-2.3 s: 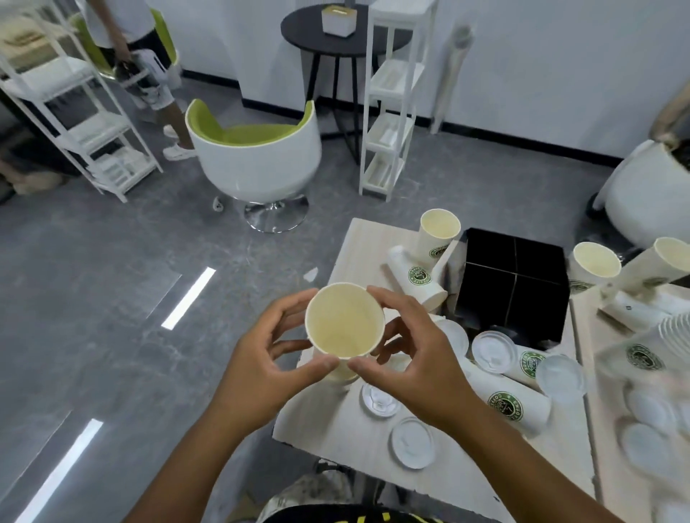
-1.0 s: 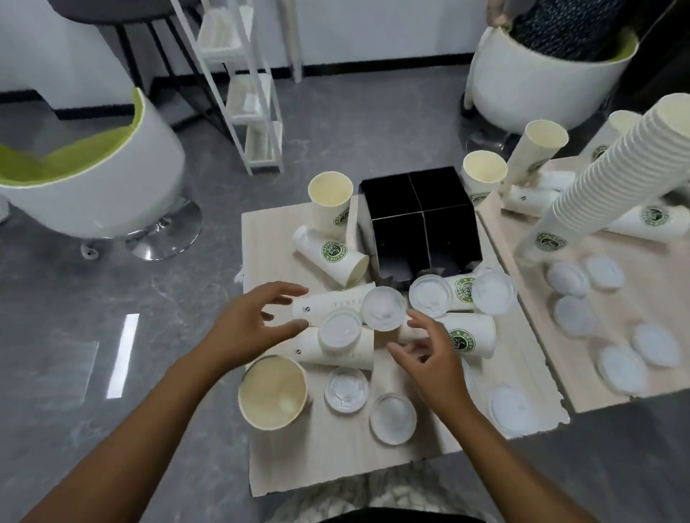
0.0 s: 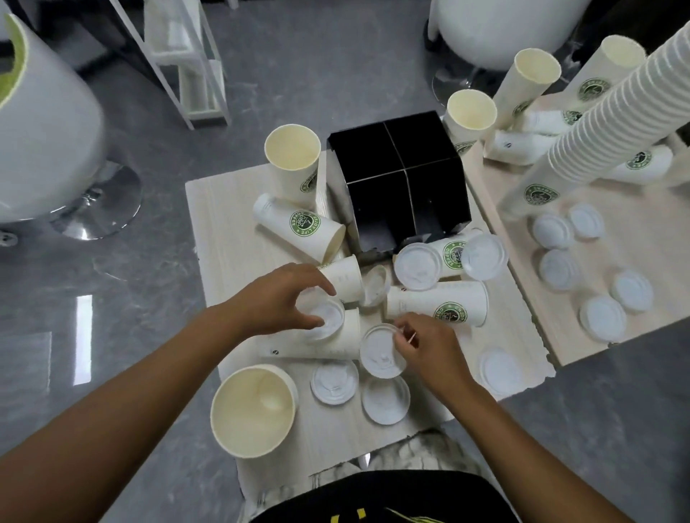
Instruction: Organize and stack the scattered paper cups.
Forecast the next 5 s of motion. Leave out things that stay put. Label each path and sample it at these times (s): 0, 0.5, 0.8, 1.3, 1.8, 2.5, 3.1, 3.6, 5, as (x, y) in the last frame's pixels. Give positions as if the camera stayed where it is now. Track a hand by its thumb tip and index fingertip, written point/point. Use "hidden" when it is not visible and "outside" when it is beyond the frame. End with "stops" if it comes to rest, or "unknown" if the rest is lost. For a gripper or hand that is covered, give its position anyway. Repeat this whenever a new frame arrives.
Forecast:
white paper cup with green logo: (315, 340) (315, 340) (315, 340) (315, 340) (323, 330) (314, 291) hidden (218, 440) (250, 412)
white plastic cup lid: (383, 350) (442, 343) stops
white plastic cup lid: (320, 314) (320, 319) (308, 320) (394, 343) (392, 353) stops
left hand: (325, 324)/(334, 294) (313, 330)/(319, 294) (307, 334)/(312, 297) (311, 333)/(315, 297) (338, 333)/(352, 293) (308, 328)/(311, 244) unknown
right hand: (398, 336)/(394, 330) (355, 339)/(353, 318) (334, 343)/(333, 336) (403, 371)/(402, 370) (362, 357)/(370, 338) (334, 325)/(334, 321) unknown

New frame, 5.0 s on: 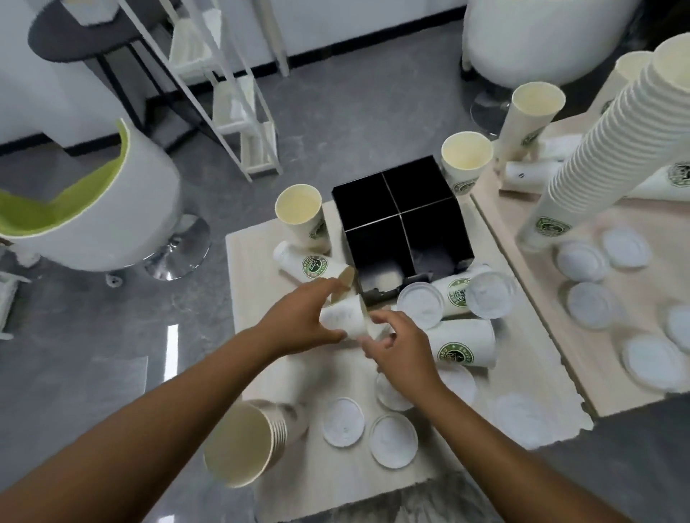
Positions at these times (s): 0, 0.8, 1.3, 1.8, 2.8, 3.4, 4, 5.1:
white paper cup with green logo: (345, 317) (323, 306) (211, 306) (78, 455) (236, 447) stops
white paper cup with green logo: (312, 265) (312, 265) (312, 265) (312, 265) (312, 265) (312, 265) (316, 289) outside
left hand: (346, 334)/(345, 287) (315, 340)/(309, 286) (187, 378)/(97, 295) outside (182, 476)/(162, 408) (301, 324)/(319, 274) (325, 314)/(330, 265) outside
right hand: (359, 337)/(367, 317) (336, 326)/(338, 326) (192, 368)/(179, 329) outside (287, 443)/(302, 373) (310, 323)/(335, 280) (315, 334)/(350, 283) outside/(83, 498)

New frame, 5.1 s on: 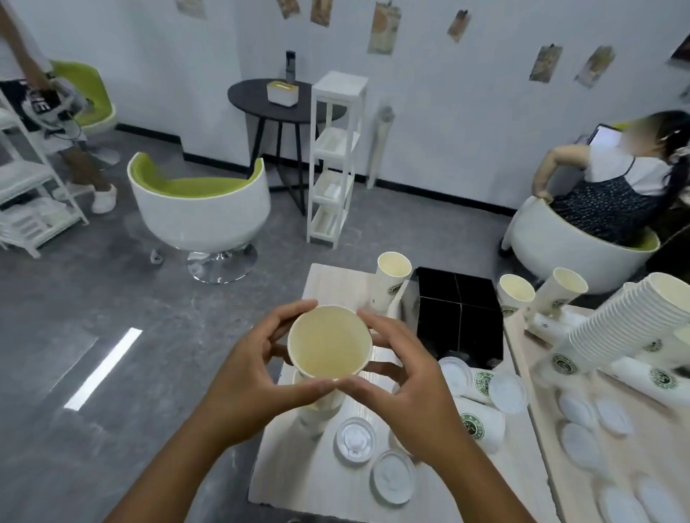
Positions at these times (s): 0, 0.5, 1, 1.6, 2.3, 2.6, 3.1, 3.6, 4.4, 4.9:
short stack of paper cups: (317, 415) (317, 415) (320, 391) (374, 361) (373, 367) stops
white paper cup with green logo: (330, 344) (315, 360) (320, 379) (377, 349) (375, 359) (375, 359) (375, 359) (375, 359) hidden hidden
white paper cup with green logo: (389, 278) (389, 278) (389, 278) (389, 278) (389, 278) (389, 278) (395, 256) (424, 254) (384, 330) (379, 350)
left hand: (335, 396)/(320, 306) (319, 392)/(305, 326) (322, 407)/(312, 349) (385, 370)/(372, 320) (366, 303)/(352, 273) (385, 278)/(376, 241) (395, 264)/(387, 234) (430, 275)/(410, 218) (384, 357)/(376, 301) (378, 369)/(377, 321)
right hand: (339, 377)/(359, 310) (322, 386)/(339, 333) (325, 402)/(340, 355) (388, 369)/(397, 331) (418, 310)/(427, 282) (388, 275)/(414, 245) (394, 263)/(412, 241) (436, 276)/(442, 226) (390, 352)/(400, 304) (376, 371)/(394, 327)

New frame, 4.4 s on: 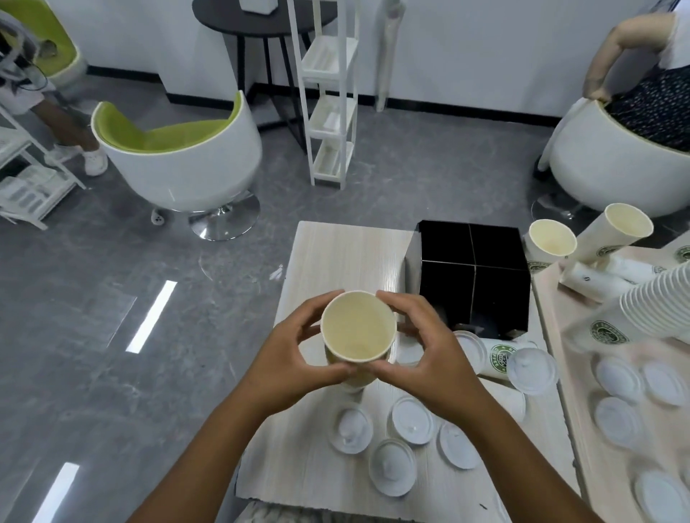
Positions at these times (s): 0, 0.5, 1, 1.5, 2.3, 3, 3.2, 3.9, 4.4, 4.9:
white paper cup with green logo: (358, 329) (357, 353) (358, 352) (358, 352) (358, 352) (358, 352) (358, 352) hidden hidden hidden
white paper cup with green logo: (503, 400) (503, 400) (503, 400) (504, 407) (536, 413) (527, 376) (519, 345) (357, 345) (355, 352) (352, 351)
left hand: (357, 369)/(345, 293) (350, 384)/(350, 315) (364, 394)/(349, 309) (517, 445)/(525, 394) (561, 456)/(544, 383) (552, 457)/(509, 327) (541, 455)/(492, 299) (357, 393)/(331, 310) (356, 400)/(333, 318) (529, 393)/(526, 324)
right hand: (363, 364)/(377, 295) (348, 384)/(373, 322) (426, 408)/(451, 356) (527, 449)/(546, 421) (551, 447)/(556, 389) (556, 450)/(583, 343) (553, 457)/(590, 297) (357, 390)/(386, 311) (357, 388)/(389, 327) (530, 416)/(559, 364)

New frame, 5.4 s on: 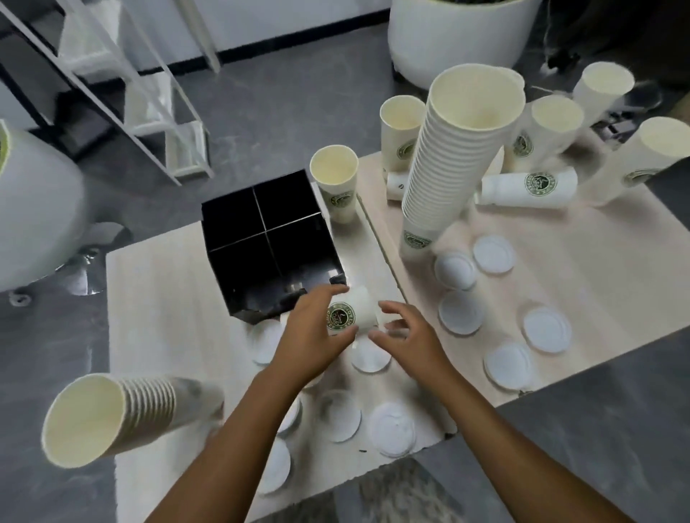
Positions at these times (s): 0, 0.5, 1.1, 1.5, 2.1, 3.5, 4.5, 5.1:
white paper cup with green logo: (343, 313) (345, 306) (159, 309) outside (98, 407) hidden hidden hidden
white paper cup with green logo: (528, 189) (528, 189) (528, 189) (528, 189) (528, 189) (528, 189) (528, 189) (582, 193)
left hand: (355, 329)/(348, 292) (352, 325)/(338, 280) (117, 417)/(4, 295) outside (63, 468)/(24, 401) (680, 462)/(644, 377) (592, 204)/(572, 170) (621, 200)/(587, 161)
right hand: (368, 334)/(378, 304) (360, 320)/(364, 316) (150, 408)/(161, 269) outside (83, 458)/(95, 382) outside (595, 199)/(603, 175) (609, 211)/(615, 203)

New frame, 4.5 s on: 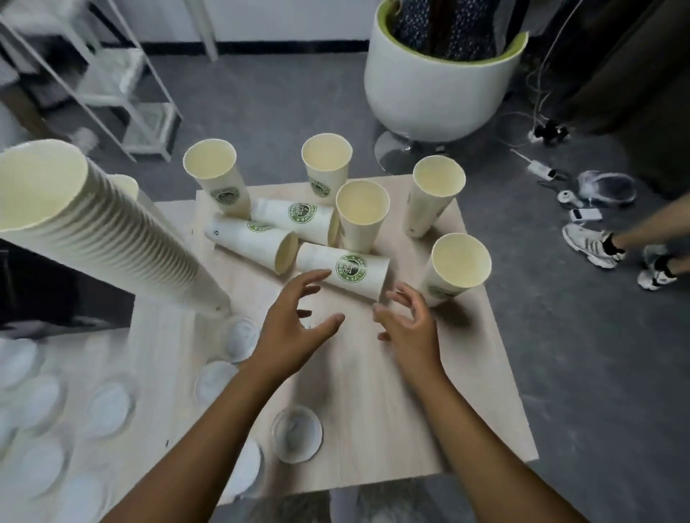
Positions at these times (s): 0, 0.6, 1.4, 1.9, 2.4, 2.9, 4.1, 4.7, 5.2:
white paper cup with green logo: (344, 270) (363, 295) (116, 441) outside hidden outside outside hidden hidden
left hand: (341, 314)/(328, 272) (372, 319)/(352, 265) (128, 495)/(51, 427) unknown
right hand: (373, 306)/(391, 282) (382, 324)/(382, 318) (135, 480)/(131, 391) outside unknown

